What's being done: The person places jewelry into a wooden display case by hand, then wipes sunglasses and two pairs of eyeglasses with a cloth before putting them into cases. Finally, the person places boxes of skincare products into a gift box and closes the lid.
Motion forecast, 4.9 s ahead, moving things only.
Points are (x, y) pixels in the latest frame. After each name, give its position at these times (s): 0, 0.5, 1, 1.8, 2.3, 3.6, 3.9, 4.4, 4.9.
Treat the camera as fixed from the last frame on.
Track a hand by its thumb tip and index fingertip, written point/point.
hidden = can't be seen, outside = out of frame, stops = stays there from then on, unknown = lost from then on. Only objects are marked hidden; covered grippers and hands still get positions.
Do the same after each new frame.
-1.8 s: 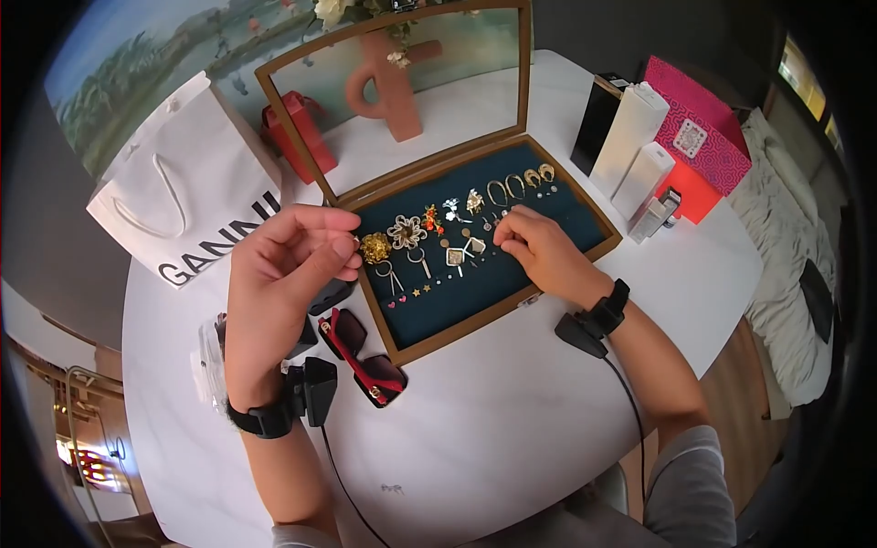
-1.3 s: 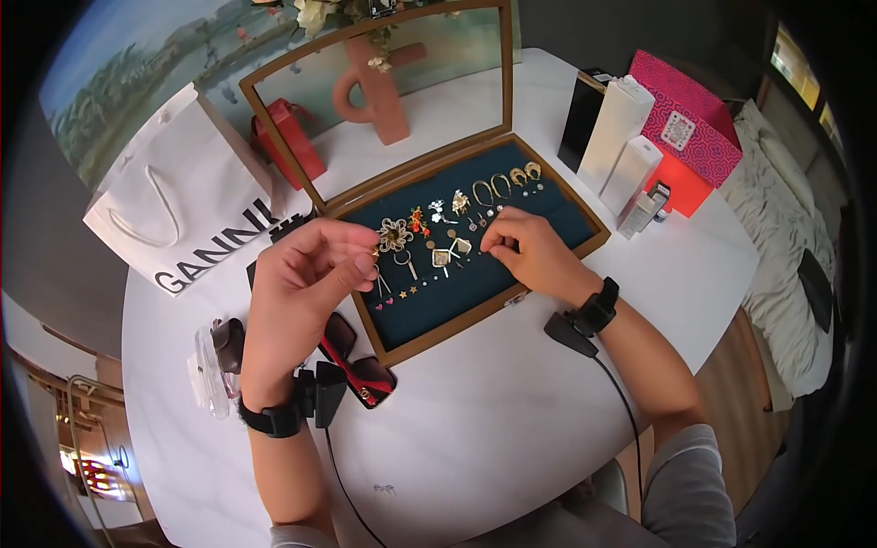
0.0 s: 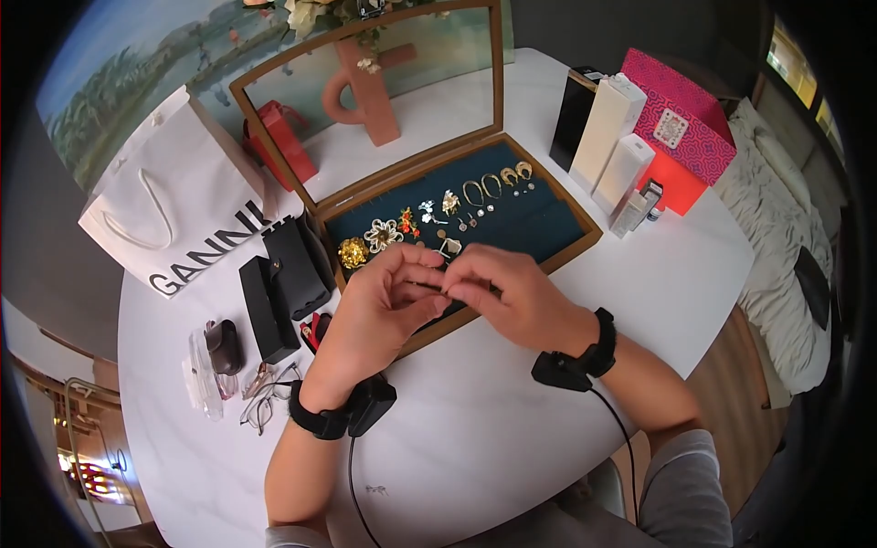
tiny stud earring: (444, 290) (489, 240) stops
small silver stud earring: (382, 489) (382, 489) (382, 489) (382, 489) (370, 482) (361, 426) (480, 238) (488, 229) (488, 238)
small silver stud earring: (369, 488) (369, 488) (369, 488) (369, 488) (364, 486) (348, 476) (344, 396) (379, 258) (391, 265)
left hand: (441, 299)/(440, 264) (421, 299)/(431, 257) (422, 303)/(434, 265) (360, 497)/(358, 487) (360, 492)/(359, 488) (343, 482)/(343, 476) (338, 398)/(331, 391) (376, 270)/(372, 250) (383, 283)/(379, 256)
right hand: (462, 286)/(464, 281) (498, 235)/(500, 236) (497, 235)/(493, 234) (394, 494)/(392, 492) (386, 479)/(388, 479) (375, 413)/(370, 412) (492, 219)/(481, 217) (501, 230)/(499, 227) (506, 238)/(505, 233)

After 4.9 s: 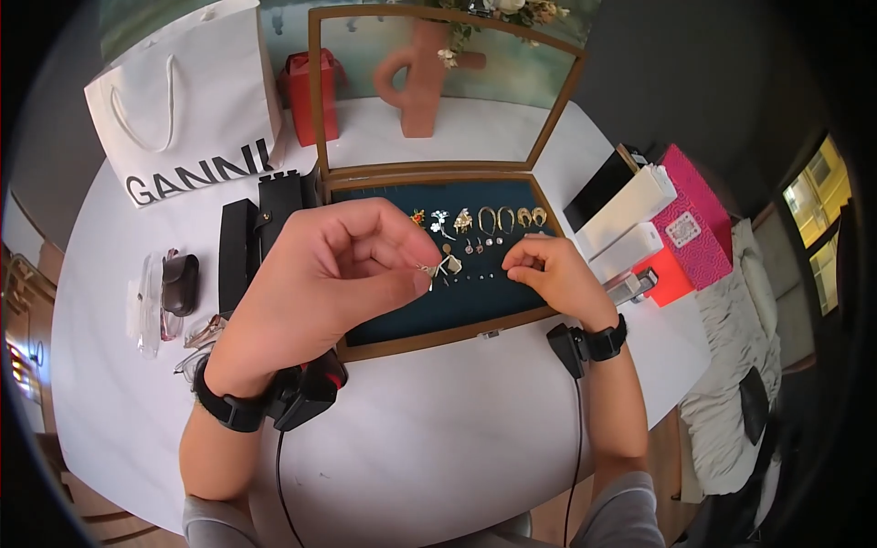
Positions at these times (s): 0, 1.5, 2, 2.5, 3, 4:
small silver stud earring: (506, 271) (495, 263) (489, 267) (482, 273) (476, 278) (471, 311)
small silver stud earring: (429, 270) (443, 279) (445, 281) (446, 285) (450, 289) (450, 293)
left hand: (415, 285)/(424, 257) (435, 294)/(441, 276) (436, 294)/(443, 280) (440, 298)/(446, 284) (443, 303)/(449, 289) (443, 306)/(451, 292)

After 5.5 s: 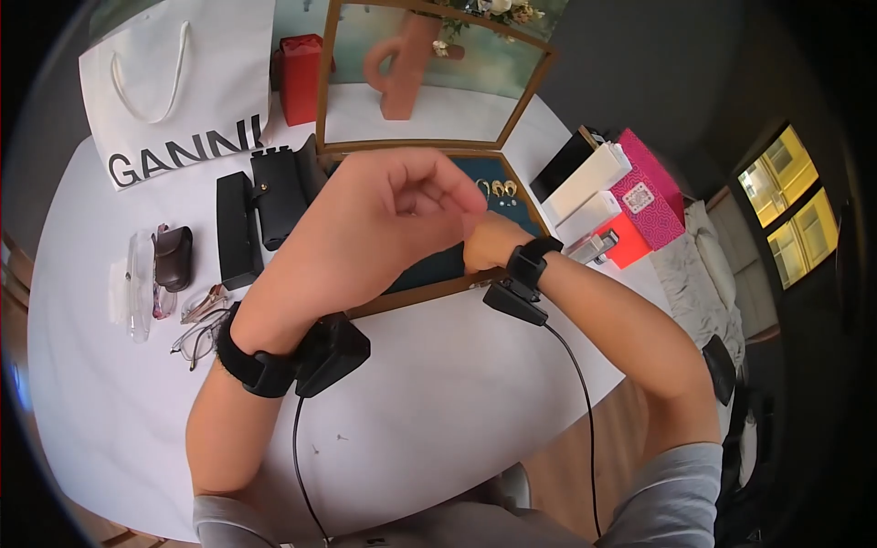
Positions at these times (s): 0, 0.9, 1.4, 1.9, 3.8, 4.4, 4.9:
small silver stud earring: hidden hidden (459, 209) (461, 213) (482, 206) (472, 225) (465, 235)
small silver stud earring: (478, 215) (446, 169) (447, 218) (457, 214) (445, 215) stops
left hand: (452, 230)/(472, 210) (423, 187)/(444, 159) (434, 224)/(440, 226) (449, 213)/(458, 223) (437, 209)/(443, 211) (439, 212)/(446, 214) (439, 217)/(445, 219)
right hand: (473, 261)/(472, 252) (483, 270)/(496, 269) (464, 202)/(470, 220) (471, 208)/(472, 214) (497, 220)/(495, 216) (483, 225)/(484, 222) (475, 236)/(476, 232)

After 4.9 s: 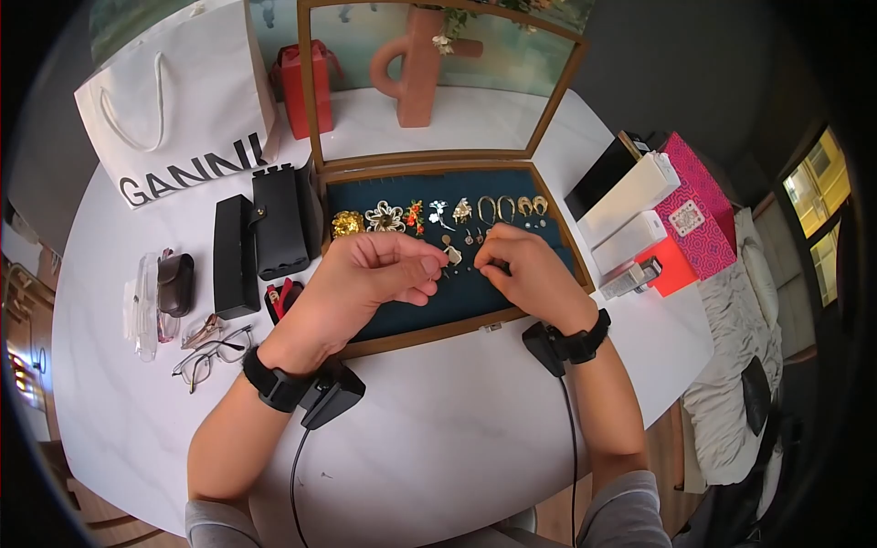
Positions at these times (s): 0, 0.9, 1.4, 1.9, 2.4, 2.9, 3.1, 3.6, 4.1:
small silver stud earring: (478, 267) hidden hidden hidden hidden (499, 263) stops
small silver stud earring: (443, 263) (452, 278) (452, 280) (459, 271) (455, 272) (519, 232) (522, 262) stops
left hand: (430, 259)/(441, 258) (438, 281)/(449, 252) (443, 279)/(446, 271) (446, 263)/(456, 276) (443, 261)/(458, 268) (439, 251)/(454, 247) (438, 249)/(455, 247) (445, 263)/(461, 264) (371, 388)/(378, 373)
right hand: (489, 268)/(490, 265) (466, 285)/(461, 270) (463, 286)/(466, 277) (469, 278)/(462, 263) (465, 276)/(463, 262) (532, 241)/(531, 229) (525, 268)/(525, 263) (520, 267)/(519, 265) (532, 256)/(528, 248)

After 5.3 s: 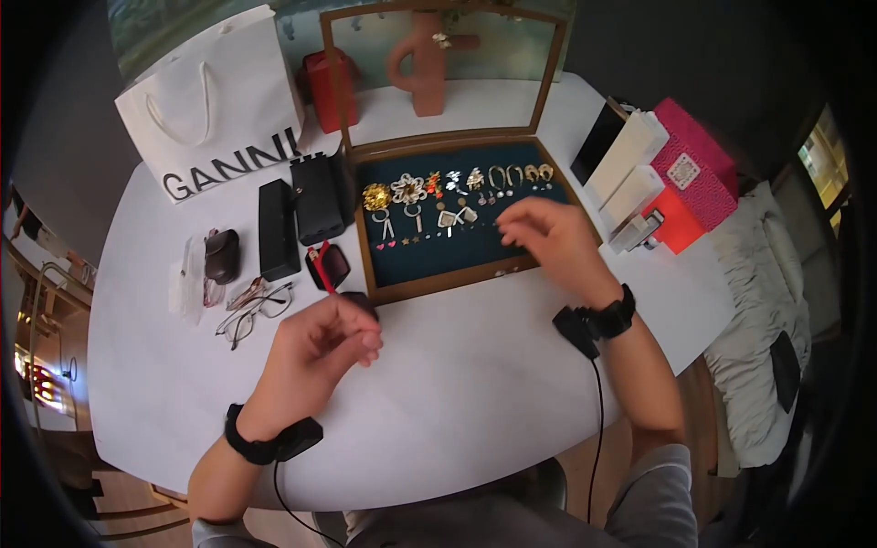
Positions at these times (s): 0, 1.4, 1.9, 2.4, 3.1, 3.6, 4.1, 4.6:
small stud earring: (499, 223) (530, 214) hidden hidden (540, 211) stops
small stud earring: (378, 333) (497, 205) (513, 228) (544, 211) (537, 212) (543, 214) (549, 210) (549, 210)
left hand: (374, 339)/(373, 332) (482, 208)/(492, 199) (501, 233)/(507, 217) (496, 221)/(511, 212) (495, 221)/(510, 212) (495, 219)/(507, 210) (348, 119)/(333, 164) (411, 399)/(429, 367)
right hand: (511, 229)/(504, 223) (536, 215)/(535, 212) (520, 235)/(516, 229) (549, 214)/(549, 210) (544, 215)/(541, 210) (553, 217)/(549, 213) (485, 402)/(464, 402) (468, 369)/(438, 373)

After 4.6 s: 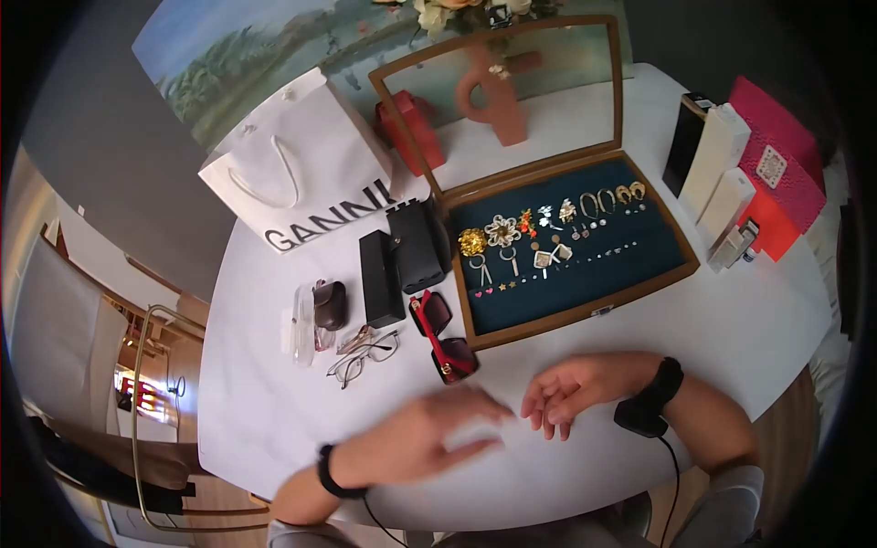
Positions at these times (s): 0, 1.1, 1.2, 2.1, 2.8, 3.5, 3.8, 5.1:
wooden display case with glass lid: (548, 219) (578, 237) (574, 244) (563, 237) (555, 240) (556, 240) (556, 234) (567, 238)
black glasses case with flap: (418, 245) (418, 245) (418, 245) (418, 245) (415, 233) (417, 232) (416, 229) (394, 248)
left hand: (491, 447)/(510, 420) (458, 285)/(446, 270) (475, 325)/(470, 309) (488, 342)/(487, 330) (455, 254)/(421, 218) (449, 226)/(429, 207) (441, 215)/(431, 217) (522, 347)/(501, 262)
right hand: (553, 415)/(528, 416) (538, 480)/(510, 472) (536, 486)/(507, 479) (614, 324)/(629, 338) (628, 179)/(619, 217) (627, 172)/(618, 215) (623, 148)/(613, 188) (604, 321)/(632, 330)

